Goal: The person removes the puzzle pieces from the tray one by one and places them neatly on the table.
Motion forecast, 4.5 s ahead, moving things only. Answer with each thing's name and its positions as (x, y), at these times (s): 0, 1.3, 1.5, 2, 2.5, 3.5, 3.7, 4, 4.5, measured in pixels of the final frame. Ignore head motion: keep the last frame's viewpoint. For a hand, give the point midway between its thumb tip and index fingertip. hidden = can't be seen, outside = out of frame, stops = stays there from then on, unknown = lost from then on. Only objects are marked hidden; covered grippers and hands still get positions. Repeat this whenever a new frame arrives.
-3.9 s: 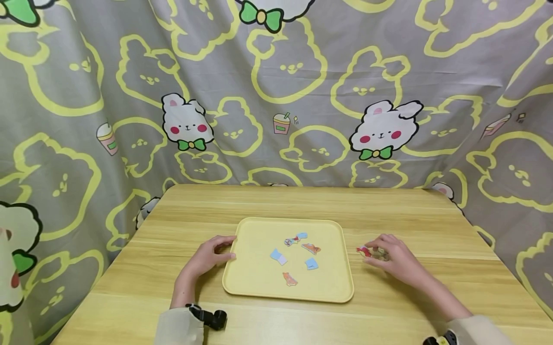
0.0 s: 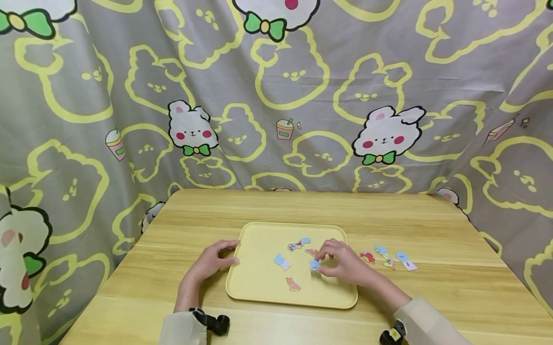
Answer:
small blue puzzle piece: (314, 265) (340, 260) (346, 259) (361, 259) (382, 258) (408, 257) (414, 257) (420, 258) (426, 259)
right hand: (317, 269) (343, 265) (348, 264) (363, 264) (386, 263) (412, 264) (419, 264) (425, 263) (433, 264)

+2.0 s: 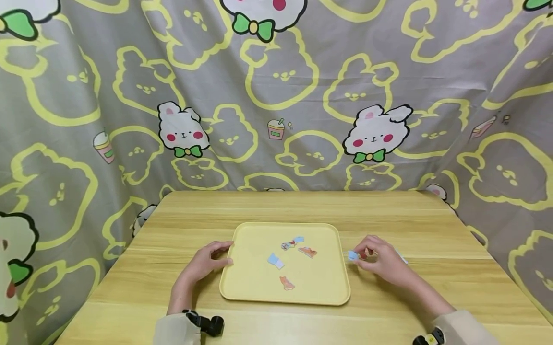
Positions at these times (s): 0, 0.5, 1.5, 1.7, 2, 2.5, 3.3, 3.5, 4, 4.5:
small blue puzzle piece: (353, 256) (373, 254) (399, 252) (404, 252) (410, 253) (416, 253) stops
right hand: (356, 261) (377, 259) (403, 259) (409, 258) (415, 258) (422, 259) stops

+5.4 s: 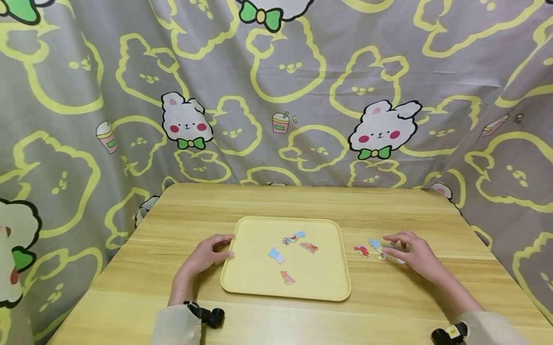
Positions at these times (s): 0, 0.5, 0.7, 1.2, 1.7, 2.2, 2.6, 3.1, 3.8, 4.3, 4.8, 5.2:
elongated orange-red puzzle piece: (308, 247) (308, 247) (308, 247) (308, 247) (308, 247) (308, 247) (309, 249) (309, 247) (309, 240) (312, 241) (324, 246) (336, 252)
right hand: (387, 246) (358, 243) (350, 243) (332, 244) (318, 249) (312, 251) (310, 252) (311, 252) (312, 245) (314, 245) (327, 251) (339, 258)

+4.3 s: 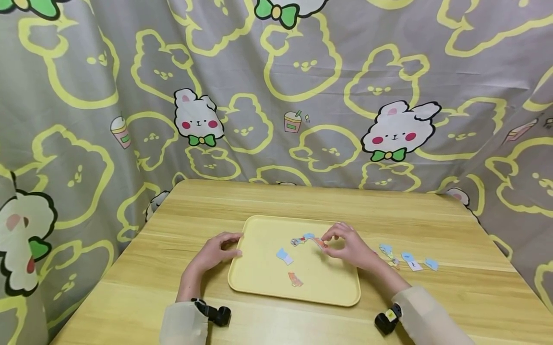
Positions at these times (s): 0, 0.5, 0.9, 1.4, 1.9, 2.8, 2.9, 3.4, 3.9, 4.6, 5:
elongated orange-red puzzle piece: (321, 243) (333, 249) (346, 256) (358, 265) (369, 270) (373, 275) (373, 275) (373, 275) (373, 275) hidden hidden
right hand: (323, 248) (336, 254) (349, 262) (364, 271) (376, 277) (380, 281) (380, 281) (379, 281) (377, 281) (355, 274) (338, 273)

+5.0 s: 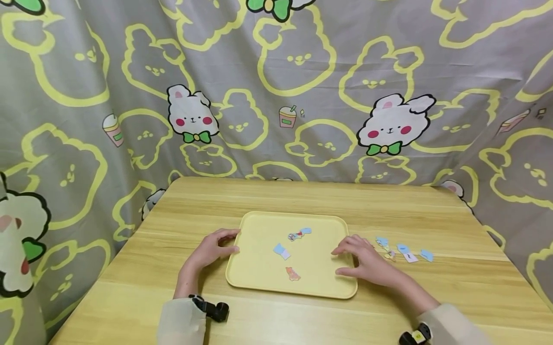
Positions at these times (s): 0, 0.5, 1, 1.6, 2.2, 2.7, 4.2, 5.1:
orange puzzle piece: (293, 274) (293, 274) (293, 274) (293, 275) (292, 273) (291, 268) (324, 260) (359, 265)
right hand: (335, 266) (317, 269) (300, 275) (291, 278) (292, 277) (290, 271) (326, 266) (361, 269)

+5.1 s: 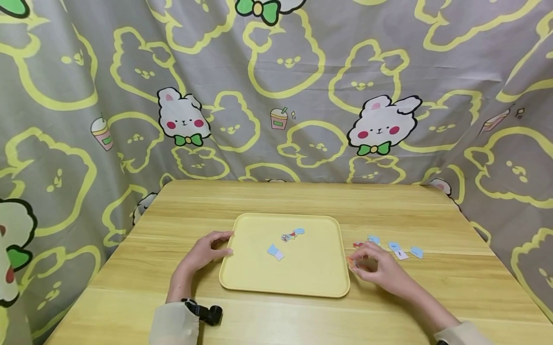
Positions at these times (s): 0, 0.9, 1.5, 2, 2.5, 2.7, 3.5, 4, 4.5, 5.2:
orange puzzle piece: (352, 264) (376, 265) (386, 265) (386, 267) (386, 267) (385, 267) (386, 267) (387, 267) hidden hidden
right hand: (353, 267) (378, 269) (387, 270) (388, 271) (388, 273) (388, 272) (386, 274) (385, 273) (380, 267) (342, 255)

